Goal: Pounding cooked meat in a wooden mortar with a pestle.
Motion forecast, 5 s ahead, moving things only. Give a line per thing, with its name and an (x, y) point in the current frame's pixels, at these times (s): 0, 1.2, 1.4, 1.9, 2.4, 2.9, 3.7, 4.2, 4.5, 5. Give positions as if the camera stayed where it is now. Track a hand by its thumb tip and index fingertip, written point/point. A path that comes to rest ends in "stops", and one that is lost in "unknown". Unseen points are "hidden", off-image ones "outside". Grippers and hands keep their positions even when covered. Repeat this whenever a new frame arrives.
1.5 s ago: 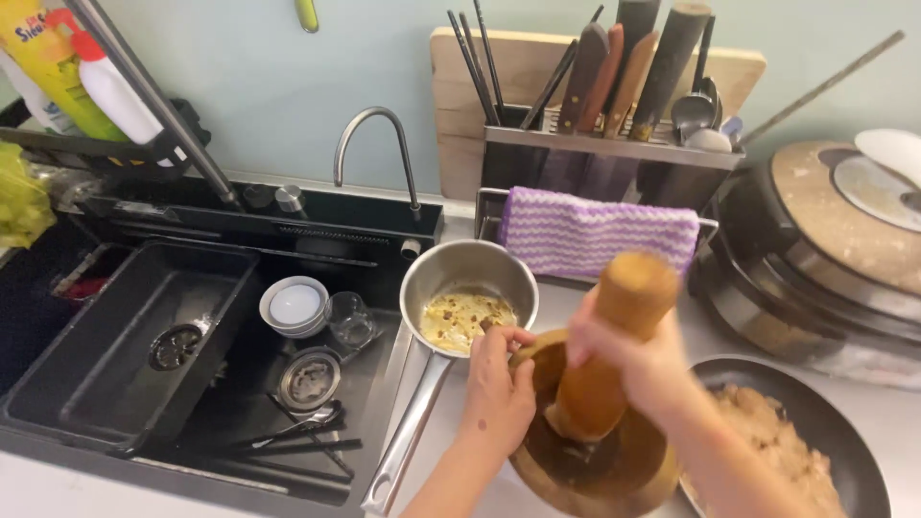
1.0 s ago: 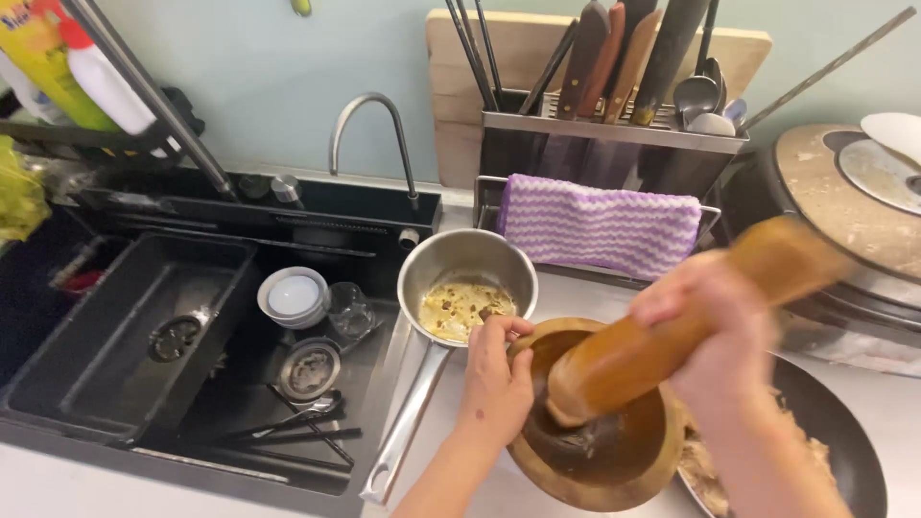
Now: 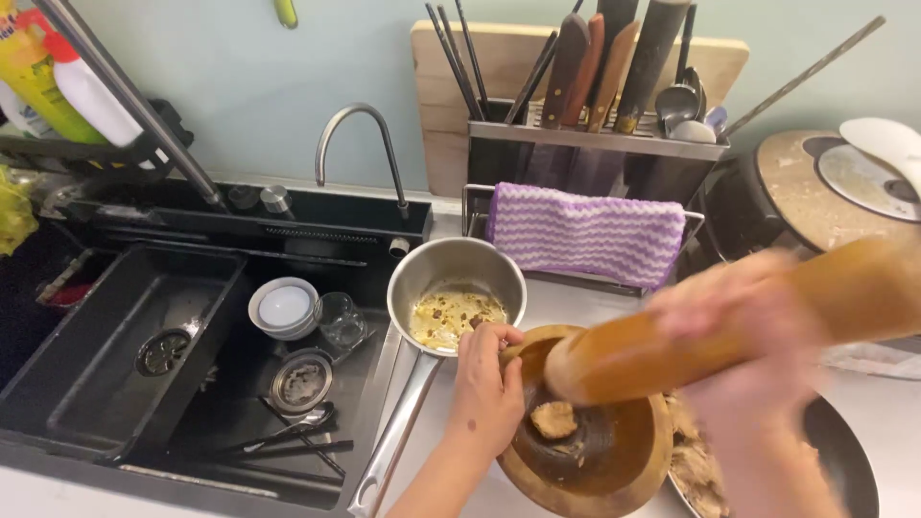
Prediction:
wooden pestle: (731, 325) (779, 355) (778, 336) (618, 326) (617, 330) (704, 281) (709, 310) (715, 347) (674, 358) (742, 338)
piece of cooked meat: (553, 419) (577, 405) (568, 405) (563, 405) (557, 404) stops
left hand: (514, 363)/(515, 342) (560, 419)/(553, 406) (550, 397)/(557, 381) (516, 373)/(520, 345) (512, 364)/(510, 337) stops
right hand: (762, 295)/(733, 314) (804, 318)/(787, 344) (799, 299)/(781, 326) (598, 296)/(606, 289) (603, 284)/(604, 291) (745, 219)/(725, 237) (753, 269)/(723, 291) (782, 296)/(748, 328) (701, 318)/(683, 333) (818, 304)/(783, 327)

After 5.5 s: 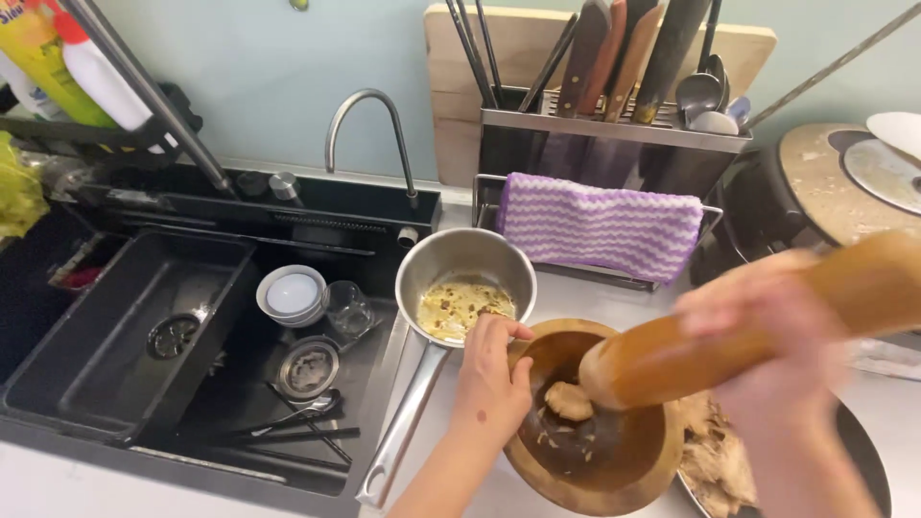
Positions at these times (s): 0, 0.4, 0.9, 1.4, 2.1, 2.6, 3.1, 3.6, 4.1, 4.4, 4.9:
wooden pestle: (751, 325) (766, 312) (625, 346) (607, 323) (585, 339) (597, 332) (606, 316) (644, 278) (673, 296) (730, 288) (705, 323)
right hand: (779, 289)/(753, 316) (814, 261)/(785, 287) (616, 289)/(618, 297) (562, 287)/(574, 291) (544, 320)/(546, 310) (561, 301)/(571, 303) (561, 290)/(574, 289) (594, 250)/(599, 252) (684, 250)/(674, 258) (744, 251)/(730, 263) (741, 273)/(725, 293)

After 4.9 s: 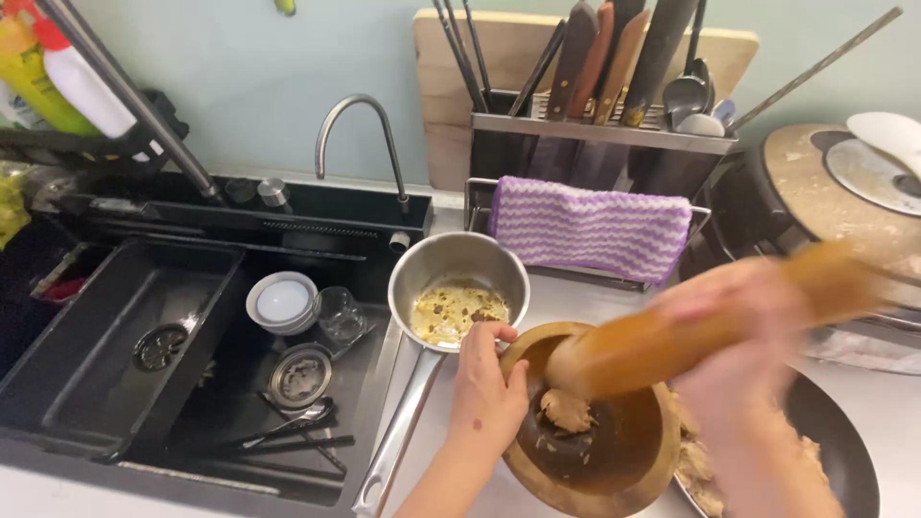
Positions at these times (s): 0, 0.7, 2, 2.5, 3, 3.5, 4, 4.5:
wooden pestle: (705, 325) (748, 330) (808, 327) (683, 341) (646, 352) (694, 326) (753, 308) (726, 332)
left hand: (521, 365)/(507, 336) (521, 363)/(508, 335) (536, 344)/(548, 332) (525, 349)/(535, 342) stops
right hand: (740, 276)/(724, 296) (790, 285)/(773, 313) outside/(861, 321) (688, 295)/(682, 307) (644, 304)/(644, 312) (721, 277)/(712, 293) (787, 265)/(764, 279) (732, 291)/(722, 304)

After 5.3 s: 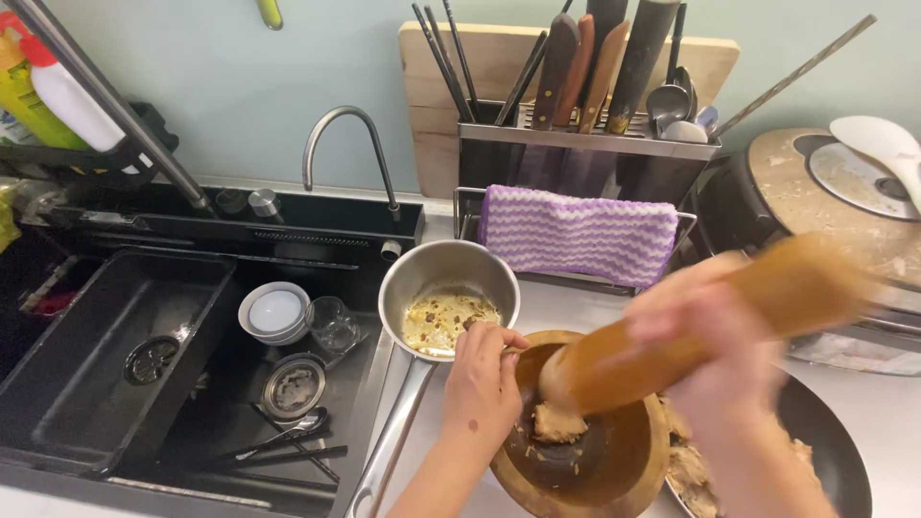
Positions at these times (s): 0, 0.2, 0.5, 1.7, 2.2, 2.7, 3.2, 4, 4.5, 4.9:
wooden pestle: (698, 331) (686, 324) (614, 364) (623, 366) (637, 349) (696, 319) (725, 296) (776, 340) (809, 371) (741, 331)
piece of cooked meat: (558, 423) (558, 423) (558, 423) (558, 423) (558, 423) (558, 423) (558, 423) (582, 437) (580, 428) (557, 446)
left hand: (511, 357)/(518, 346) (513, 356)/(519, 347) (514, 358)/(519, 347) (511, 357)/(518, 346) (515, 358)/(516, 349) (513, 358)/(514, 349) (514, 358)/(516, 347) (571, 440)/(563, 416) (546, 417)/(548, 406) (525, 364)/(537, 351)
right hand: (704, 295)/(695, 300) (667, 285)/(670, 293) (601, 321)/(608, 329) (674, 292)/(669, 303) (627, 292)/(629, 303) (692, 264)/(692, 272) (743, 242)/(733, 258) (812, 297)/(798, 323) (860, 322)/(848, 336) (748, 290)/(727, 305)

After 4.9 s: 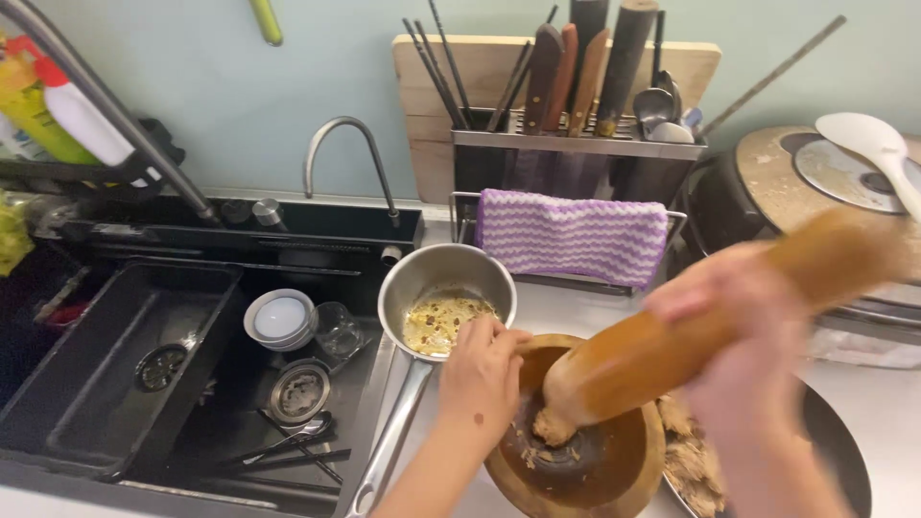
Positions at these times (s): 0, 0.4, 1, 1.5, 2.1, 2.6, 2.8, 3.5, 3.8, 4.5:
wooden pestle: (717, 319) (678, 305) (645, 348) (718, 329) (632, 365) (614, 369) (713, 321) (662, 343) (640, 357) (645, 370)
right hand: (721, 280)/(704, 295) (700, 245)/(689, 257) (641, 303)/(644, 306) (738, 280)/(733, 306) (629, 318)/(632, 332) (613, 324)/(615, 329) (743, 269)/(734, 287) (665, 299)/(664, 304) (626, 319)/(634, 317) (629, 333)/(628, 341)

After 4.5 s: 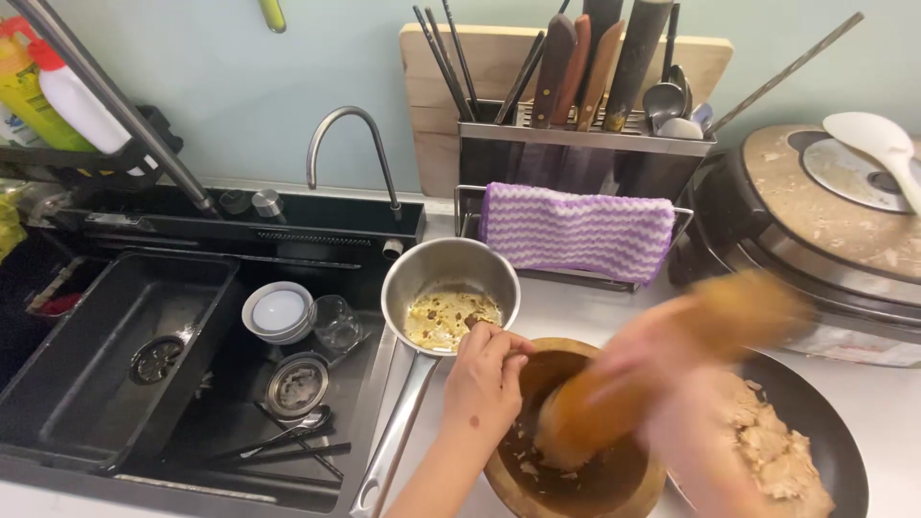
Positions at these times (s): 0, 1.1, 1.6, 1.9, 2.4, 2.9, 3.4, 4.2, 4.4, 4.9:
wooden pestle: (659, 374) (795, 381) (806, 364) (679, 364) (717, 346) (728, 349) (792, 356) (622, 388) (743, 328) (717, 325)
piece of cooked meat: (553, 449) (576, 427) (566, 457) (566, 457) (566, 457) (566, 457) (588, 456) (563, 450) (555, 448) (555, 448)
left hand: (521, 359)/(527, 354) (557, 444)/(547, 441) (548, 401)/(549, 381) (519, 377)/(530, 359) (515, 374)/(523, 360) (517, 375)/(521, 363) (577, 484)/(559, 433) (518, 379)/(531, 357) stops
right hand: (644, 337)/(641, 344) (832, 330)/(812, 361) outside/(885, 336) (676, 328)/(677, 332) (715, 305)/(705, 311) (736, 315)/(725, 328) (871, 306)/(845, 344) (617, 342)/(616, 350) (747, 285)/(736, 299) (735, 269)/(725, 287)

